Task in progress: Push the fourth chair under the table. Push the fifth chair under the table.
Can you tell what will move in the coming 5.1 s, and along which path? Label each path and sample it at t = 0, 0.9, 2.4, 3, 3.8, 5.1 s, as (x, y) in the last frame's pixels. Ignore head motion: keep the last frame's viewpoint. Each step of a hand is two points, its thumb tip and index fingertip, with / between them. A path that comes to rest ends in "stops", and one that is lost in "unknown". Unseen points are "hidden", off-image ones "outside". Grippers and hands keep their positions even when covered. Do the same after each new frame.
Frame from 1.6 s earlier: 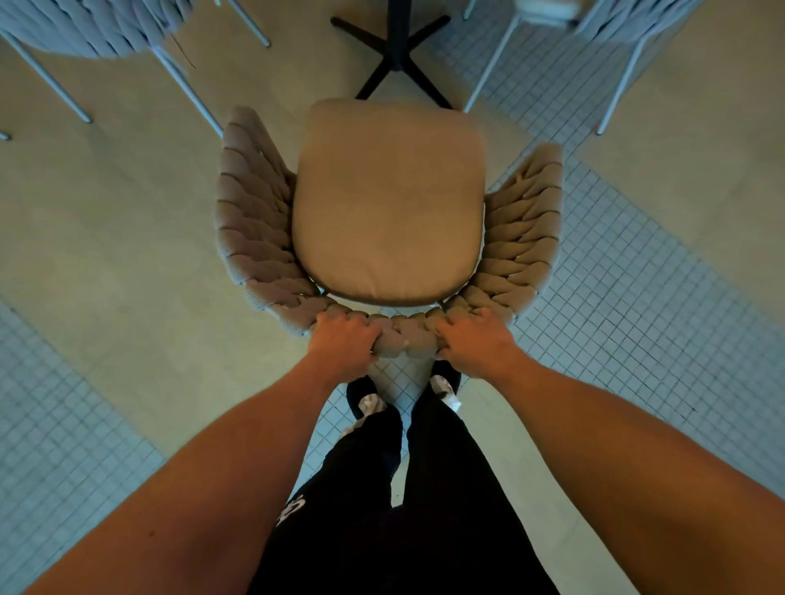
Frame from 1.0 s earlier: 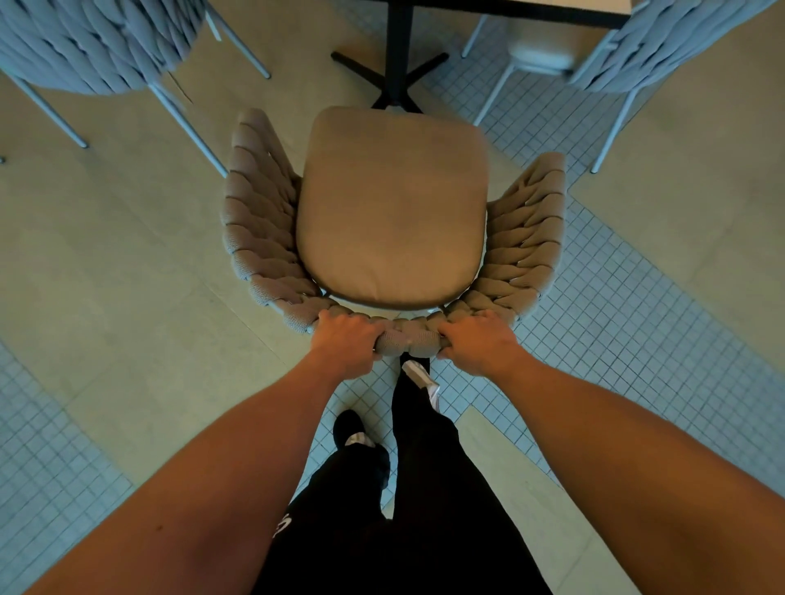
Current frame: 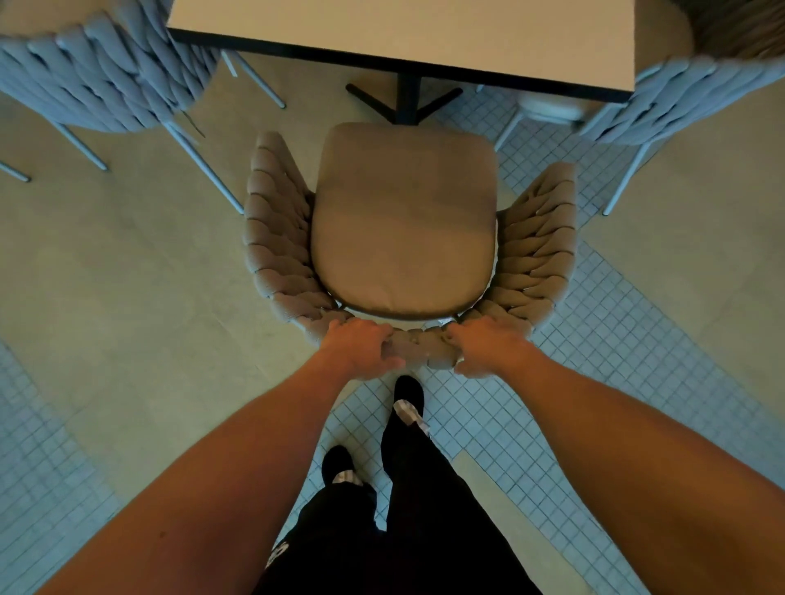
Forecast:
woven-back chair with beige seat: (405, 243) (177, 43) stops
woven-back chair with beige seat: (92, 61) (92, 61) (92, 61) (92, 61) (117, 28) (154, 32)
left hand: (402, 359)/(387, 338) (246, 275)/(230, 261) outside outside outside outside
right hand: (456, 365)/(452, 339) (302, 289)/(307, 243) (15, 109)/(46, 83) (8, 44)/(49, 35) (14, 25)/(53, 21) outside/(32, 37)

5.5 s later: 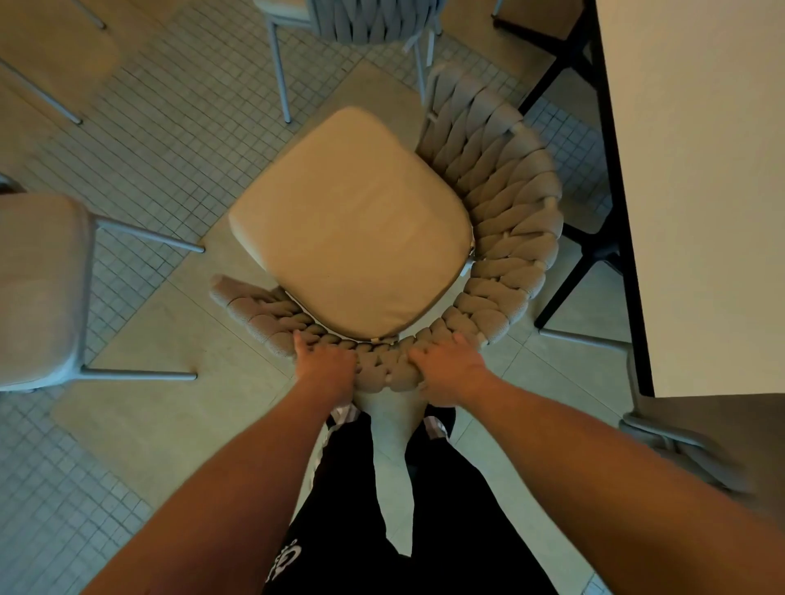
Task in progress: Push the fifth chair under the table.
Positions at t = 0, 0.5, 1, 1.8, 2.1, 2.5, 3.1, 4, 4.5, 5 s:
left hand: (343, 385)/(346, 363) (410, 377)/(415, 363) (363, 381)/(384, 358) (348, 384)/(355, 350) (422, 373)/(423, 346) (435, 356)/(443, 336) (361, 362)/(377, 346) (429, 377)/(431, 348) (419, 377)/(429, 349) (336, 373)/(369, 348)
right hand: (419, 391)/(414, 361) (488, 355)/(476, 309) (441, 372)/(452, 337) (441, 371)/(430, 338) (493, 348)/(469, 316) (496, 343)/(487, 302) (417, 379)/(435, 343) (488, 342)/(471, 304) (478, 348)/(482, 305) (404, 381)/(434, 345)

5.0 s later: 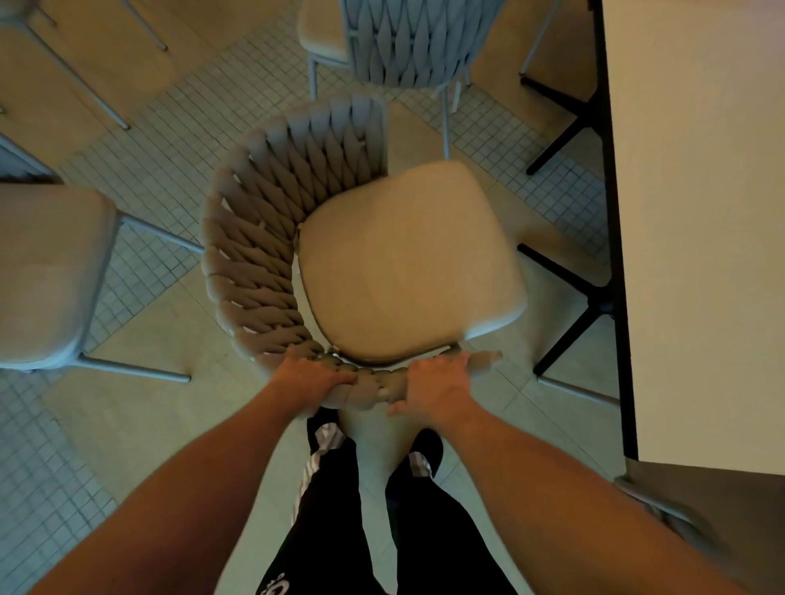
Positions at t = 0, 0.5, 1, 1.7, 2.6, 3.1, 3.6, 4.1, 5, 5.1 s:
left hand: (320, 393)/(357, 372) (328, 410)/(339, 382) (347, 394)/(367, 378) (324, 388)/(340, 363) (273, 324)/(278, 299) (269, 279)/(283, 256) (259, 236)/(283, 217) (231, 248)/(272, 228) (190, 215)/(255, 209) (196, 207)/(251, 207)
right hand: (385, 410)/(421, 378) (386, 407)/(412, 384) (387, 402)/(416, 384) (362, 391)/(393, 373) (284, 356)/(331, 330) (283, 305)/(333, 288) (254, 264)/(310, 269) (223, 264)/(280, 286) (200, 244)/(238, 264) (199, 242)/(236, 264)

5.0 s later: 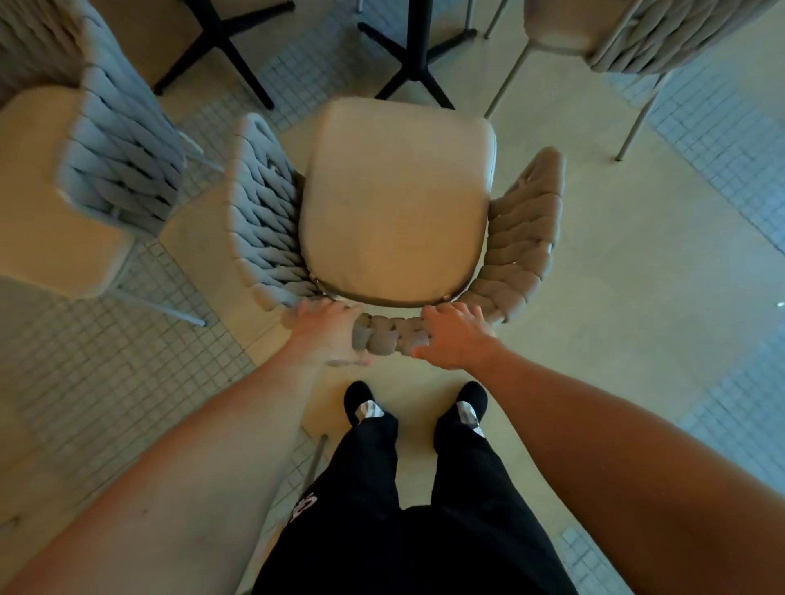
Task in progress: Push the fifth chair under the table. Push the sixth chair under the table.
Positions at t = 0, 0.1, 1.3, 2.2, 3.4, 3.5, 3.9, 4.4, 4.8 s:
woven-back chair with beige seat: (395, 224) (393, 226) (414, 172) (411, 163) (432, 129) stops
left hand: (375, 362)/(362, 307) (358, 364)/(353, 315) (376, 244)/(384, 243) (371, 229)/(378, 211) (216, 196)/(182, 184) (187, 193)/(155, 183) (84, 182)/(58, 175) (57, 160)/(32, 158) (88, 171)/(77, 159)
right hand: (411, 348)/(426, 320) (405, 354)/(421, 327) (441, 257)/(446, 240) (432, 237)/(444, 221) (264, 205)/(269, 172) (237, 198)/(240, 168) (128, 178)/(137, 148) (66, 146)/(69, 124) (85, 132)/(94, 119)

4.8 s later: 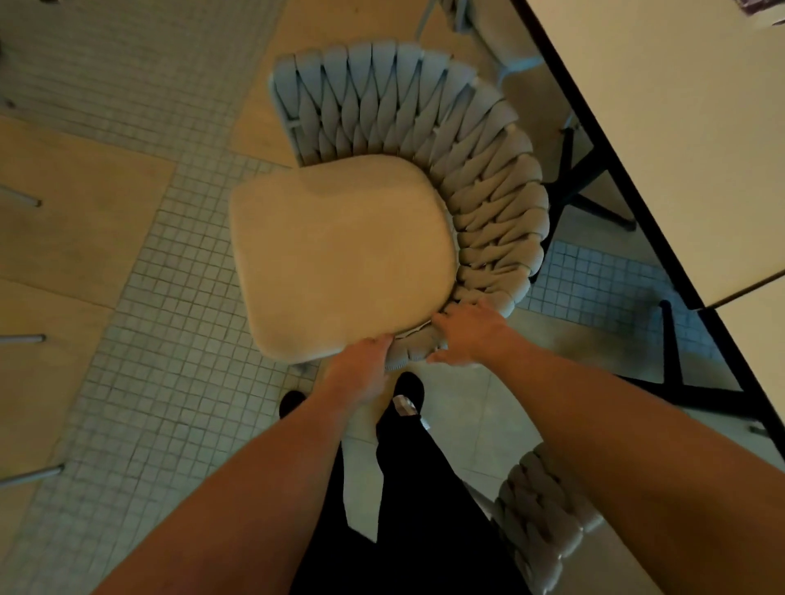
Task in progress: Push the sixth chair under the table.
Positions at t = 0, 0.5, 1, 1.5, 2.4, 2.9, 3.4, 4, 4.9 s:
woven-back chair with beige seat: (374, 239) (368, 241) (354, 226) (353, 223) (333, 222) (328, 220) (329, 219) (340, 230) (340, 230)
left hand: (387, 375)/(390, 340) (348, 367)/(365, 346) (268, 342)/(285, 322) (372, 356)/(377, 342) (256, 360)/(272, 342) (353, 365)/(354, 340) (348, 348)/(365, 332) (260, 341)/(287, 316) (354, 354)/(371, 333)
right hand: (424, 356)/(437, 324) (392, 363)/(416, 338) (329, 354)/(342, 331) (427, 353)/(429, 325) (318, 370)/(325, 339) (427, 331)/(402, 304) (429, 313)/(426, 287) (356, 362)/(361, 331) (431, 326)/(430, 298)

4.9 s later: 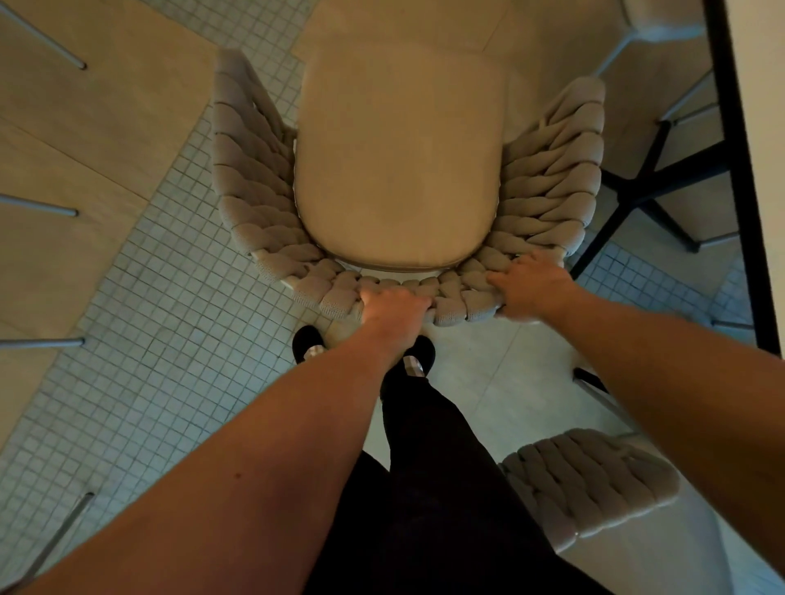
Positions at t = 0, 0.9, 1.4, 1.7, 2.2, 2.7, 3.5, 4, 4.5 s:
left hand: (403, 319)/(423, 301) (302, 301)/(335, 281) (399, 337)/(403, 314) (412, 320)/(418, 311) (354, 321)/(374, 308) (332, 325)/(341, 304) (387, 332)/(406, 310) (347, 341)/(365, 314) (364, 286)/(358, 261)
right hand: (487, 311)/(490, 281) (395, 325)/(414, 298) (472, 332)/(464, 297) (487, 324)/(487, 285) (427, 342)/(443, 307) (405, 346)/(408, 314) (438, 342)/(458, 313) (400, 348)/(422, 314) (393, 319)/(424, 292)

